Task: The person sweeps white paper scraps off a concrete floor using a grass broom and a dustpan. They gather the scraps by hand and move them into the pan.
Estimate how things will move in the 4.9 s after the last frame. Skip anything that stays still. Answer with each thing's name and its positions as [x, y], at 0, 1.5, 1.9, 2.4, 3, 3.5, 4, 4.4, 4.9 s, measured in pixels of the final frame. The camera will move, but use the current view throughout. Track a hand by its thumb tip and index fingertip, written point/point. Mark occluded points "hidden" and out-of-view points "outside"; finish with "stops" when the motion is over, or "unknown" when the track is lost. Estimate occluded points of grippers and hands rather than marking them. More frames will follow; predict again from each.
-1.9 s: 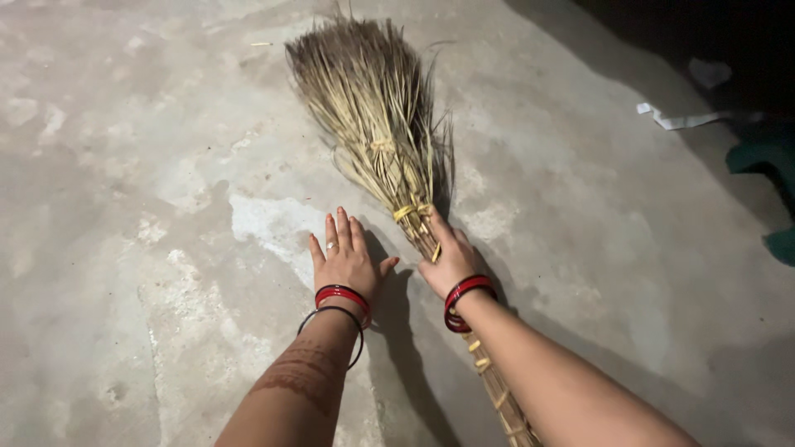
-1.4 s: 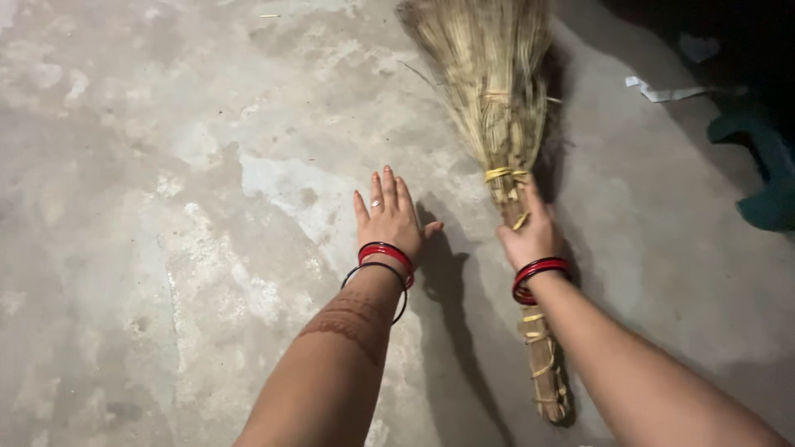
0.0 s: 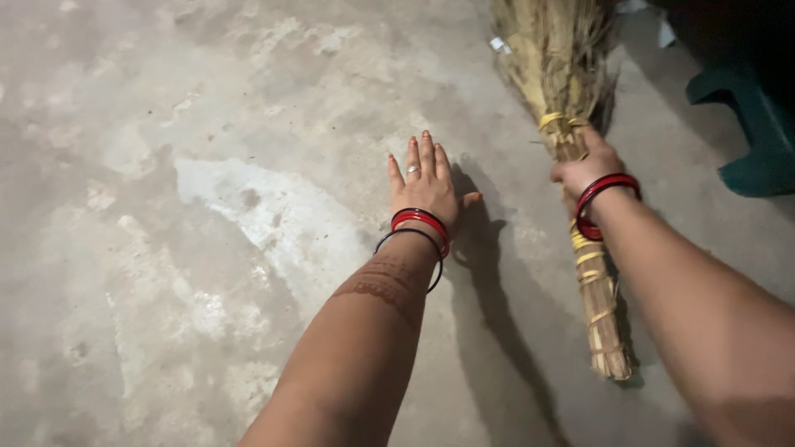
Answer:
grass broom: [563, 124] [447, 153] [484, 170] [416, 190] [355, 217] [423, 184] [430, 210] [426, 215] [406, 225]
long white paper strip: [631, 6] [322, 92] [316, 100] [293, 107] [237, 143] [247, 144] stops
crumpled white paper scrap: [666, 32] [290, 47] [291, 55] [239, 72] [194, 86] [202, 86] stops
left hand: [479, 194]/[434, 141] [338, 228]/[282, 181] [356, 228]/[303, 177] [353, 233]/[298, 185] [324, 244]/[263, 195] [335, 244]/[277, 194] [351, 256]/[294, 205] [348, 260]/[291, 210] [335, 264]/[279, 216]
right hand: [553, 176]/[579, 132] [447, 213]/[476, 148] [471, 223]/[507, 168] [416, 242]/[439, 182] [375, 268]/[382, 207] [424, 240]/[448, 181] [435, 263]/[456, 204] [430, 270]/[451, 208] [414, 275]/[432, 215]

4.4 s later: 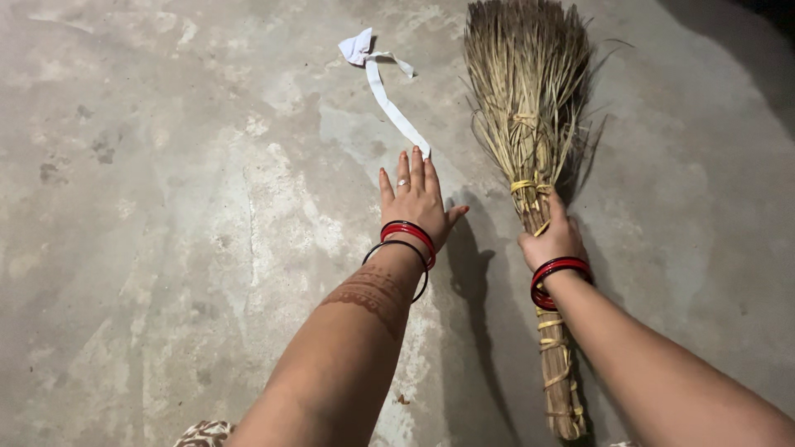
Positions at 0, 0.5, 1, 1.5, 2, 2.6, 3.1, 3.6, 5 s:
grass broom: [530, 189] [512, 193] [513, 191] [518, 188] [585, 158] [521, 162] [443, 154] [434, 121] [592, 76]
left hand: [465, 206]/[425, 156] [453, 208]/[413, 159] [454, 209]/[413, 159] [452, 213]/[413, 163] [447, 208]/[408, 162] [445, 188]/[407, 144] [403, 166]/[364, 115] [393, 146]/[354, 95] [497, 114]/[456, 68]
right hand: [525, 238]/[556, 187] [510, 239]/[537, 189] [508, 240]/[537, 189] [515, 237]/[541, 189] [556, 205]/[607, 167] [503, 209]/[543, 168] [435, 206]/[466, 163] [424, 172]/[460, 130] [570, 118]/[602, 86]

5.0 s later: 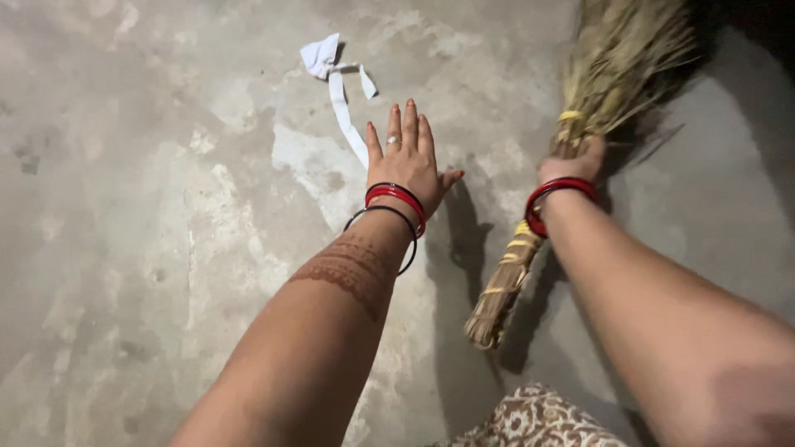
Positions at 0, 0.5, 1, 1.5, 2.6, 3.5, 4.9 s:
grass broom: [576, 122] [489, 125] [455, 112] [565, 99] [445, 94] [489, 28] [396, 38]
left hand: [461, 171]/[419, 113] [430, 154]/[389, 105] [417, 142]/[375, 96] [428, 132]/[388, 86] [414, 124]/[376, 80] [417, 93]/[379, 53] [364, 100]/[317, 66]
right hand: [548, 165]/[586, 134] [476, 173]/[511, 130] [449, 163]/[476, 113] [537, 150]/[582, 111] [446, 148]/[470, 100] [479, 81]/[507, 33] [406, 87]/[414, 35]

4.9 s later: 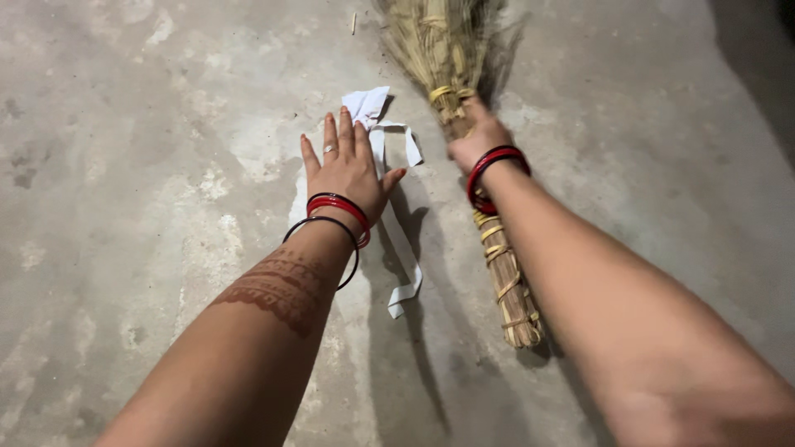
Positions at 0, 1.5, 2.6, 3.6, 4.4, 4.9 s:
grass broom: [450, 97] [409, 239] [478, 262] [489, 396] outside outside
long white paper strip: [390, 221] [356, 203] [370, 207] stops
crumpled white paper scrap: [365, 106] [293, 161] stops
left hand: [402, 170]/[355, 121] [379, 271]/[325, 207] [403, 287]/[359, 225] [381, 422]/[336, 313] outside/[345, 370] outside/[394, 398]
right hand: [452, 154]/[472, 95] [404, 298]/[439, 238] [456, 314]/[503, 268] outside/[512, 425] outside outside

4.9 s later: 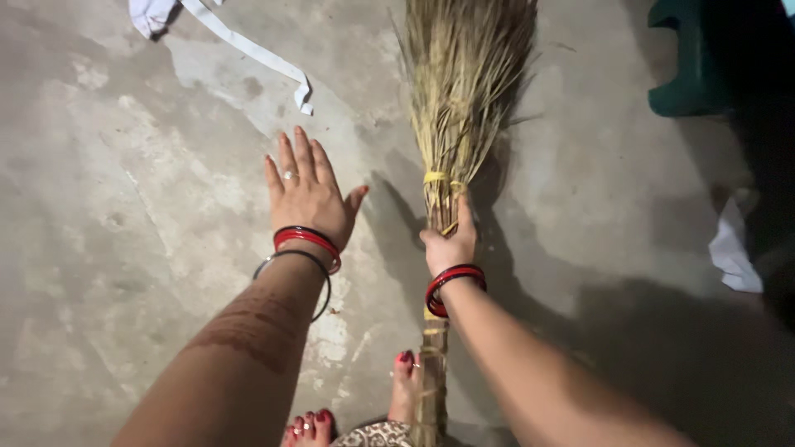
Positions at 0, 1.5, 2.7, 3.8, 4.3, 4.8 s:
grass broom: [442, 180] [412, 263] [434, 309] [490, 336] [465, 322] [482, 337]
left hand: [363, 187]/[311, 139] [358, 262]/[307, 212] [357, 313]/[309, 264] [410, 327]/[364, 279] [457, 337]/[419, 284] [460, 341]/[423, 286]
right hand: [424, 231]/[458, 191] [398, 317]/[429, 273] [411, 364]/[450, 324] [464, 383]/[508, 351] [444, 374]/[478, 335] [467, 394]/[503, 351]

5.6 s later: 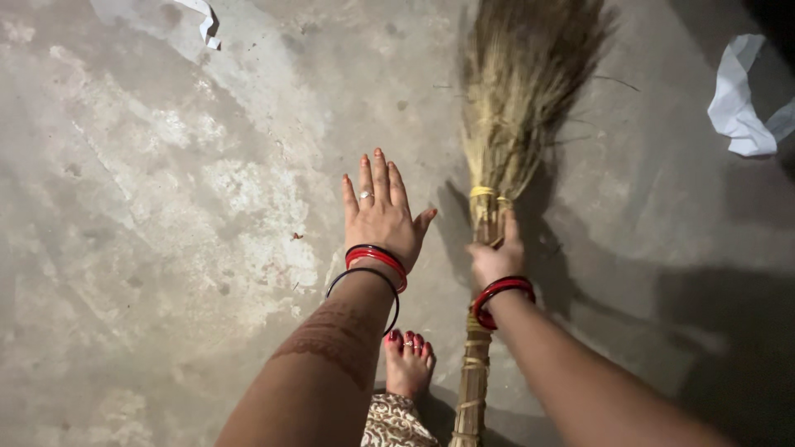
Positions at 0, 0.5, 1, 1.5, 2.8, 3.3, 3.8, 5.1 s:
grass broom: [489, 196] [441, 167] [465, 154] [470, 126] [444, 81] stops
left hand: [433, 208]/[385, 160] [411, 195]/[363, 150] [390, 170]/[340, 123] [466, 139]/[417, 100] [546, 4]/outside [552, 5]/outside outside outside
right hand: [472, 246]/[507, 208] [440, 226]/[466, 171] [450, 204]/[486, 158] [478, 176]/[491, 118] outside outside outside outside

